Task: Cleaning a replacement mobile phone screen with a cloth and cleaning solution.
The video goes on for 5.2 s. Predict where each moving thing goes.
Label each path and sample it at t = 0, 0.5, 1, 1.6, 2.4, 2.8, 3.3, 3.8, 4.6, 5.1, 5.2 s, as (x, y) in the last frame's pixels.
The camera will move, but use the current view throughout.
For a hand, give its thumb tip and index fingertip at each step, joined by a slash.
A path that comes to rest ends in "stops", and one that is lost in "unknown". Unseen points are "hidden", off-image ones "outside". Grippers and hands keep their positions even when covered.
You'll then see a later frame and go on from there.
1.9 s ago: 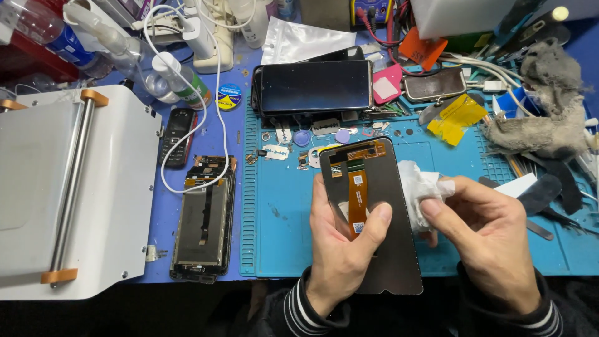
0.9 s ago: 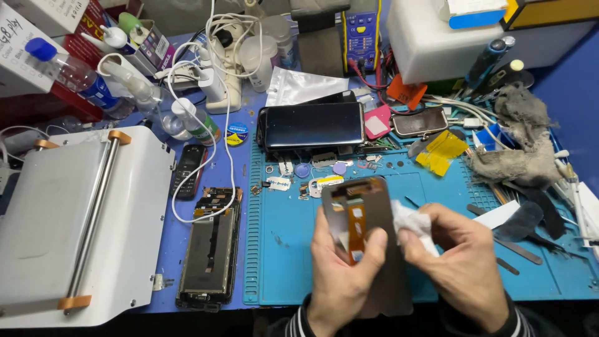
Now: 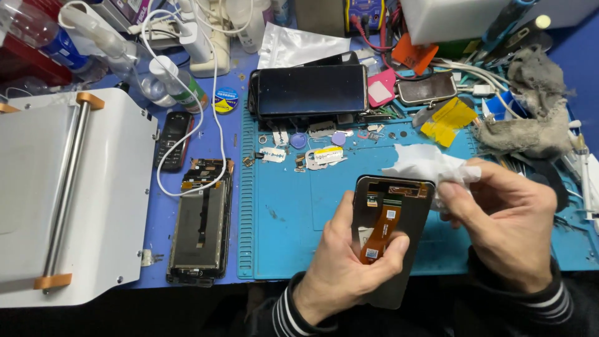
replacement phone screen with orange flex cable: (387, 242) (386, 249) (397, 246) (395, 242) (390, 201) (374, 181) (360, 184) (334, 176) (330, 174) (341, 171) (349, 176)
crumpled white cleaning cloth: (432, 168) (446, 196) (408, 173) (397, 170) (463, 142) (446, 171) (419, 183) (415, 187) (403, 210) (408, 223) (412, 215)
left hand: (402, 245)/(390, 205) (406, 265)/(394, 224) (416, 266)/(408, 224) (412, 259)/(406, 213) (351, 224)/(338, 161) (351, 198)/(342, 190) (331, 183)/(327, 173) (323, 179)/(321, 150) (329, 180)/(324, 159) (347, 177)/(345, 158) (352, 179)/(349, 160)
right hand: (446, 191)/(448, 179) (453, 219)/(451, 209) (426, 196)/(431, 185) (412, 191)/(418, 180) (465, 170)/(476, 160) (447, 200)/(459, 184) (416, 213)/(421, 193) (429, 207)/(432, 193) (407, 227)/(411, 216) (409, 231)/(404, 222) (408, 228)/(404, 219)

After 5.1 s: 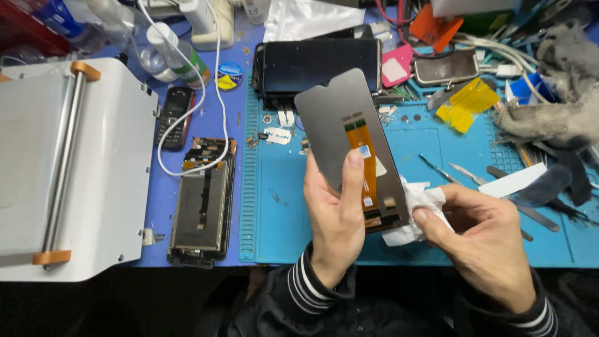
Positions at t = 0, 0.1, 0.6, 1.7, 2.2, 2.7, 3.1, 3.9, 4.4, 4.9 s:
replacement phone screen with orange flex cable: (352, 152) (361, 158) (342, 155) (398, 210) (331, 168) (343, 173) (342, 164) (370, 182) (345, 172) (359, 177)
crumpled white cleaning cloth: (418, 210) (423, 202) (411, 198) (435, 142) (435, 214) (435, 213) (428, 218) (423, 186) (414, 209) (415, 192)
left hand: (358, 158)/(357, 138) (364, 160)/(362, 141) (345, 157)/(342, 141) (406, 217)/(402, 191) (321, 165)/(310, 128) (332, 171)/(338, 140) (344, 175)/(336, 142) (370, 185)/(365, 165) (350, 175)/(346, 151) (356, 176)/(355, 162)
right hand: (419, 218)/(415, 209) (418, 215)/(415, 205) (406, 211)/(404, 199) (426, 163)/(430, 156) (452, 233)/(460, 218) (448, 231)/(456, 218) (435, 244)/(439, 231) (413, 212)/(414, 199) (407, 223)/(407, 212) (406, 212)/(404, 205)

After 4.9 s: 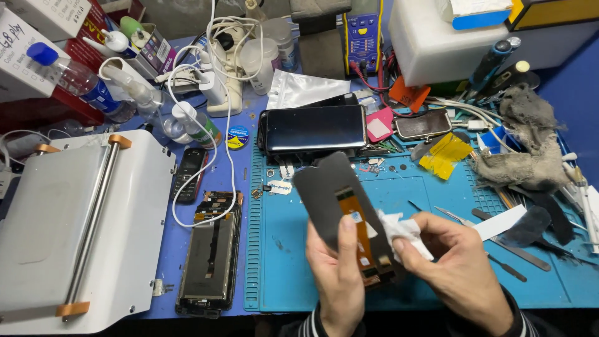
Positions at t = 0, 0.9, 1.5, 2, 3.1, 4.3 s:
replacement phone screen with orange flex cable: (348, 221) (349, 223) (354, 227) (328, 217) (359, 229) (385, 260)
crumpled white cleaning cloth: (402, 233) (403, 230) (404, 221) (394, 245) (405, 218) (418, 186)
left hand: (346, 221)/(345, 208) (345, 221)/(346, 211) (349, 224)/(350, 217) (334, 220)/(333, 207) (356, 227)/(357, 216) (389, 264)/(389, 234)
right hand: (397, 252)/(394, 246) (396, 250)/(396, 243) (394, 243)/(395, 234) (388, 254)/(387, 245) (397, 236)/(396, 230) (422, 197)/(416, 193)

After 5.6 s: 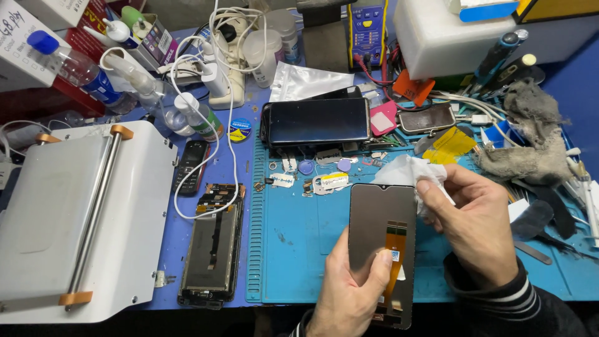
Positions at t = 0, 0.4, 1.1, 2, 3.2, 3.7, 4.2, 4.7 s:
replacement phone screen with orange flex cable: (381, 255) (381, 254) (339, 215) (337, 214) (323, 222) stops
crumpled white cleaning cloth: (416, 178) (417, 176) (396, 260) (403, 250) (397, 244) (400, 239) stops
left hand: (385, 256)/(387, 224) (385, 258)/(386, 221) (345, 213)/(346, 195) (342, 214)/(341, 205) (333, 227)/(318, 210) (328, 230)/(315, 210) (329, 229)/(317, 214) (332, 229)/(321, 214)
right hand: (420, 188)/(417, 183) (422, 188)/(419, 183) (388, 272)/(386, 266) (396, 263)/(393, 249) (397, 258)/(397, 247) (397, 253)/(402, 249) stops

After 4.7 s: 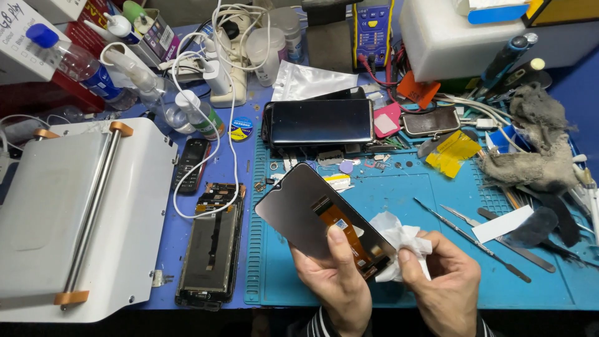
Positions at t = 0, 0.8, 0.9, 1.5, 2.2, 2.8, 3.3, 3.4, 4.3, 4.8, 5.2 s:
crumpled white cleaning cloth: (401, 243) (400, 247) (402, 243) (397, 249) (402, 243) (404, 244) (399, 246) (404, 248) (409, 254) (412, 272) (411, 268)
left hand: (333, 232)/(322, 217) (331, 230)/(321, 216) (333, 231)/(327, 221) (330, 230)/(318, 213) (337, 232)/(324, 217) (341, 234)/(332, 223) (329, 227)/(329, 224) (331, 228)/(331, 220) (339, 227)/(331, 209) (347, 238)/(333, 216) (342, 230)/(329, 216)
right hand: (400, 258)/(404, 253) (398, 261)/(403, 257) (401, 258)/(405, 255) (394, 262)/(399, 261) (400, 258)/(406, 257) (403, 259)/(409, 254) (395, 263)/(401, 260) (399, 262)/(405, 258) (407, 271)/(410, 260) (406, 285)/(411, 276) (409, 284)/(414, 274)

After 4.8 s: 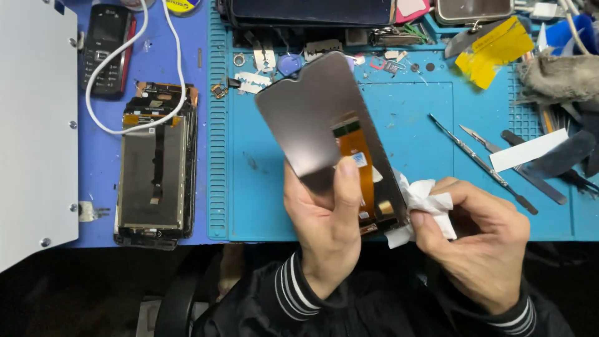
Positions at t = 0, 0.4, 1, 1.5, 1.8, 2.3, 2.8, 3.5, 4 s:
replacement phone screen with orange flex cable: (333, 147) (324, 136) (398, 177) (375, 166) (396, 186) (406, 200) (402, 207) (395, 202) (365, 176)
crumpled white cleaning cloth: (423, 208) (423, 204) (466, 140) (435, 159) (461, 145) (474, 106) (457, 116) (438, 115) (459, 114)
left hand: (355, 170)/(335, 136) (350, 159)/(330, 137) (406, 193)/(406, 134) (394, 187)/(397, 132) (404, 202)/(406, 141) (405, 229)/(413, 181) (394, 209)/(403, 185) (379, 186)/(378, 207) (357, 163)/(374, 137)
right hand: (412, 222)/(421, 213) (416, 222)/(426, 211) (448, 160)/(452, 149) (424, 173)/(426, 160) (438, 165)/(442, 157) (482, 130)/(480, 121) (465, 145)/(466, 124) (444, 146)/(444, 123) (475, 140)/(491, 120)

